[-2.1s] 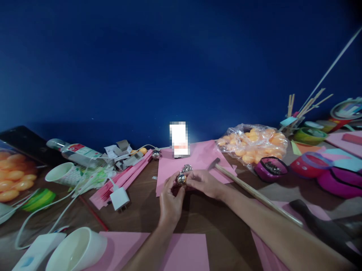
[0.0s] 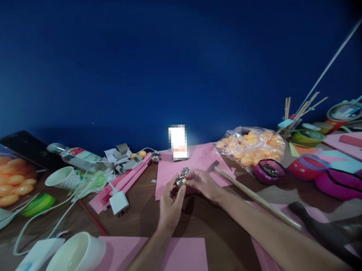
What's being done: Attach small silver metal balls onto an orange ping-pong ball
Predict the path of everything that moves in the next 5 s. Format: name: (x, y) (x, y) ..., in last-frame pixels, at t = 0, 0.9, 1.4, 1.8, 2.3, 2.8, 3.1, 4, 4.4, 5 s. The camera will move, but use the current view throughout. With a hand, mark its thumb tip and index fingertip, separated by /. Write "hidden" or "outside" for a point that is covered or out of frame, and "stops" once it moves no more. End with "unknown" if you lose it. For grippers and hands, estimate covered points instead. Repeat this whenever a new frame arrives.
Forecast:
small hammer with light wooden handle: (252, 194) (252, 194) (252, 194) (250, 191) (221, 207) (223, 200) (220, 203) (221, 204) (217, 213) (219, 205)
right hand: (186, 182)/(187, 179) (178, 190)/(176, 189) (216, 201)/(206, 188) (240, 186)/(229, 179) (226, 211)/(207, 196) (222, 207)/(206, 186) (220, 208)/(202, 190) (223, 209)/(207, 190) (223, 213)/(201, 199) (220, 207)/(208, 189)

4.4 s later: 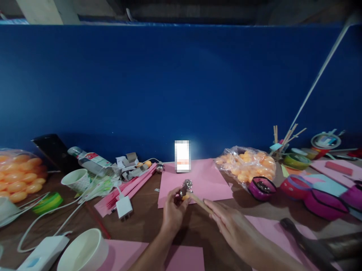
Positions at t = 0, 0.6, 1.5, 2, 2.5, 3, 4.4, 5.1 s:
small hammer with light wooden handle: (217, 216) (218, 210) (220, 210) (236, 202) (241, 202) (244, 205) stops
left hand: (189, 197)/(183, 187) (188, 195)/(182, 183) (188, 195)/(182, 183) (188, 194)/(183, 185) (187, 194)/(182, 185) (182, 191)/(177, 184) (189, 194)/(182, 185) (190, 195)/(184, 185)
right hand: (221, 215)/(203, 202) (219, 210)/(209, 195) (218, 204)/(209, 194) (230, 197)/(220, 187) (236, 195)/(225, 187) (229, 194)/(219, 183) (199, 189)/(196, 190) (197, 189)/(193, 189)

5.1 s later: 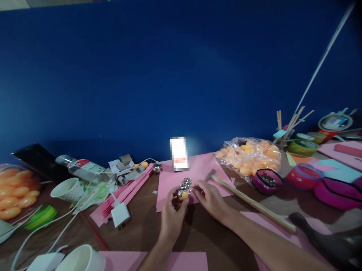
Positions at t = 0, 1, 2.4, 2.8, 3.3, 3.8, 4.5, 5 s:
right hand: (195, 190)/(191, 189) (194, 191)/(189, 189) (194, 192)/(190, 191) (194, 192)/(190, 191) (194, 190)/(189, 189) (190, 194)/(190, 194) (189, 195)/(190, 197) (189, 196)/(190, 198)

